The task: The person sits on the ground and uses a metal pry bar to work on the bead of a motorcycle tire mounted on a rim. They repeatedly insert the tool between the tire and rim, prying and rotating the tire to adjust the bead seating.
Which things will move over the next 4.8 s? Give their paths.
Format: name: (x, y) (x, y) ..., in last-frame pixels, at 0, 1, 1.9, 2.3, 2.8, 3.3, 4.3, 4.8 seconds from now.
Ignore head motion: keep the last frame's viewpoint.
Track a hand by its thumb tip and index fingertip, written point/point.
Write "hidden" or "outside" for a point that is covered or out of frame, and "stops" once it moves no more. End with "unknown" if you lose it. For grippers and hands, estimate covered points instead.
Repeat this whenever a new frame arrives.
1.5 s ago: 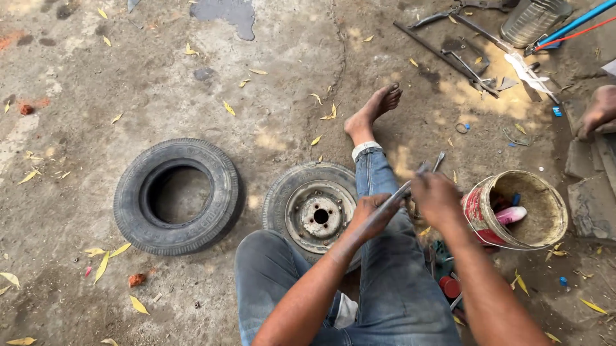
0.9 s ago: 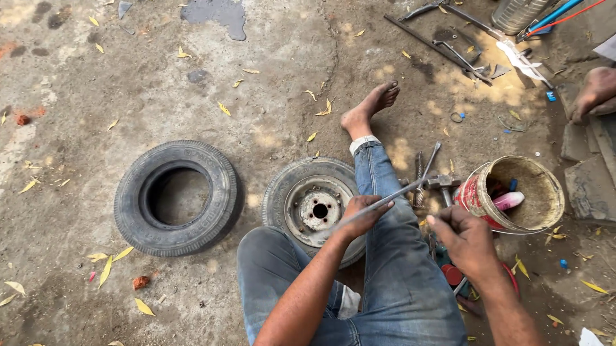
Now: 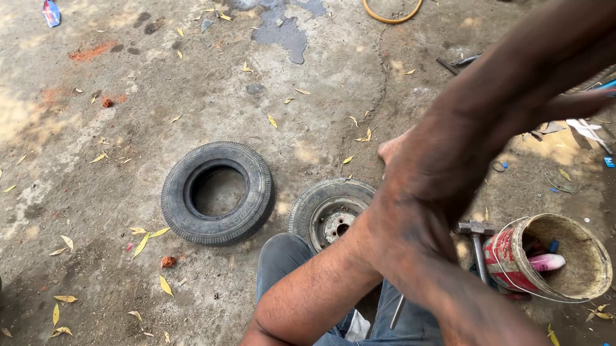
metal T-handle socket wrench: (398, 309) (387, 246) (400, 254) (401, 252) (408, 248) (409, 255) (347, 246) (397, 222)
left hand: (588, 214)/outside (573, 247)/(585, 195) (584, 263)/(595, 214) (582, 267)/(594, 218) (607, 282)/outside (545, 270)/(553, 225) (406, 231)/(398, 226) (418, 223)/(405, 229)
right hand: (408, 234)/(424, 208) (423, 230)/(404, 223) (444, 246)/(412, 236) (449, 243)/(412, 230) (413, 252)/(426, 231) (420, 249)/(411, 240) (405, 236)/(414, 239) (291, 260)/(291, 234)

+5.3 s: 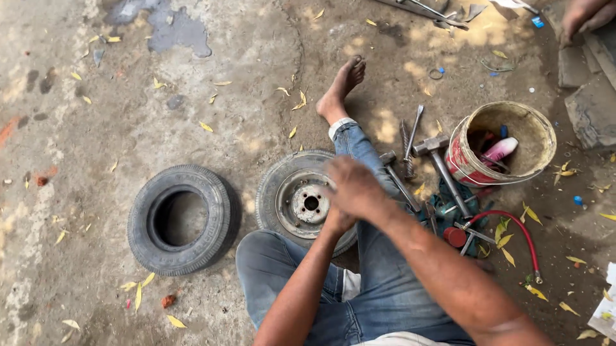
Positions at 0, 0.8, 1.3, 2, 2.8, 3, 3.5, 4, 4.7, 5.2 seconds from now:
metal T-handle socket wrench: (357, 178) (362, 180) (380, 206) (351, 186) (348, 204) (367, 179) (361, 201) (353, 224) (350, 241) (335, 236)
left hand: (358, 192)/(363, 193) (359, 192)/(362, 189) (378, 203)/(375, 200) (355, 191)/(358, 192) (339, 222)/(336, 210) (319, 197)/(318, 192) (339, 216)/(337, 211) (343, 214)/(345, 216) (346, 213)/(350, 214) (343, 211)/(344, 214)
right hand: (315, 190)/(326, 167) (355, 256)/(371, 251) (308, 266)/(307, 249) (381, 220)/(397, 227) (367, 215)/(367, 203) (376, 191)/(382, 184) (364, 213)/(376, 204) (357, 235)/(358, 229) (348, 246)/(351, 239) (338, 238)/(344, 235)

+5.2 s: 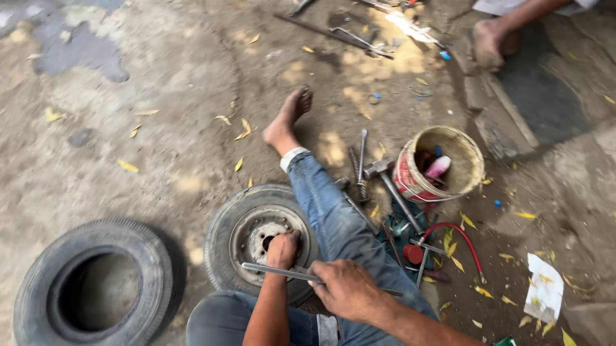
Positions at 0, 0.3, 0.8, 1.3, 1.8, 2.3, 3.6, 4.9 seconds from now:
metal T-handle socket wrench: (308, 278) (310, 277) (349, 240) (333, 250) (327, 260) (342, 252) (284, 266) (308, 242)
left hand: (296, 237)/(298, 239) (295, 240)/(297, 239) (298, 242)/(300, 239) (297, 244)/(301, 240) (296, 243)/(302, 238) (298, 245)/(299, 240) (291, 267)/(289, 257) (259, 255)/(247, 271)
right hand: (312, 280)/(318, 274) (315, 282)/(319, 279) (352, 250)/(357, 253) (330, 259)/(322, 256) (334, 266)/(331, 258) (348, 259)/(345, 252) (299, 279)/(290, 262) (330, 195)/(333, 206)

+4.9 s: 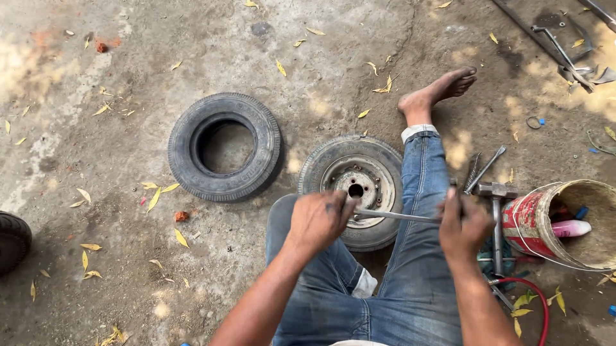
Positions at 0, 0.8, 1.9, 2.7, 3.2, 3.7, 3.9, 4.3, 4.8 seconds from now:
metal T-handle socket wrench: (404, 217) (366, 213) (384, 212) (381, 215) (371, 198) (385, 239) (358, 220) (392, 209) (383, 193)
left hand: (358, 202)/(339, 208) (361, 211)/(344, 199) (342, 271)/(338, 265) (386, 165)/(371, 163) (355, 255)/(345, 254) (412, 201)/(399, 192) (350, 163)/(352, 163) (403, 246)/(383, 225) (393, 206)/(387, 209)
right hand: (451, 188)/(445, 201) (341, 196)/(338, 184) (404, 189)/(395, 179) (387, 258)/(398, 224) (391, 131)/(410, 115) (374, 225)/(357, 208) (385, 252)/(379, 227) (371, 163)/(374, 145) (352, 270)/(354, 233)

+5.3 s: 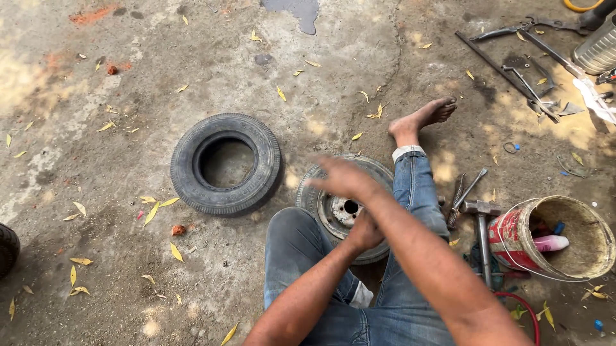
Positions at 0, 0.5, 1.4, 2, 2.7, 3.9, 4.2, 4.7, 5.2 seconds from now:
metal T-handle socket wrench: (381, 215) (376, 226) (373, 228) (376, 234) (375, 225) (368, 219) (368, 203) (390, 247) (393, 235)
left hand: (395, 217)/(390, 220) (401, 225)/(392, 231) (392, 215)/(384, 220) (397, 231)/(383, 237) (396, 224)/(387, 229) (392, 224)/(382, 230) (398, 236)/(392, 232) (406, 235)/(393, 238) (404, 242)/(393, 242)
right hand: (307, 184)/(310, 154) (439, 212)/(436, 204) (377, 188)/(401, 208) (413, 193)/(429, 222) (405, 205)/(420, 211) (392, 265)/(402, 262) (355, 222)/(372, 206) (388, 214)/(410, 222) (419, 248)/(422, 255)

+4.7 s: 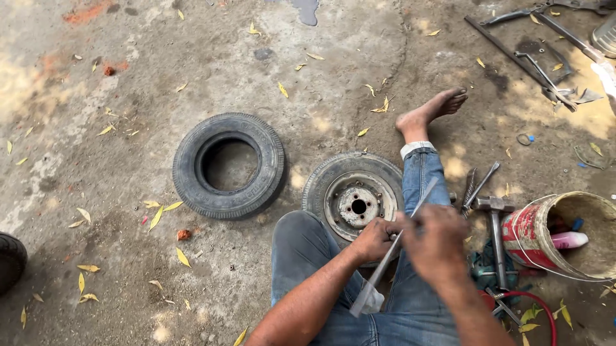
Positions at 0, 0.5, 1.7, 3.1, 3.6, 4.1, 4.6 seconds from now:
metal T-handle socket wrench: (393, 248) (396, 236) (393, 228) (428, 261) (404, 260) (401, 251) (385, 227)
left hand: (409, 235)/(396, 237) (408, 242)/(396, 242) (398, 231)/(391, 234) (361, 232)/(362, 238) (360, 237)/(359, 240) (356, 219)/(352, 223) (349, 217)/(349, 216)
right hand: (391, 216)/(414, 224) (422, 252)/(426, 258) (407, 258)/(419, 251) (424, 268)/(427, 265) (406, 266)/(411, 254) (407, 265)/(411, 251) (382, 238)/(388, 227)

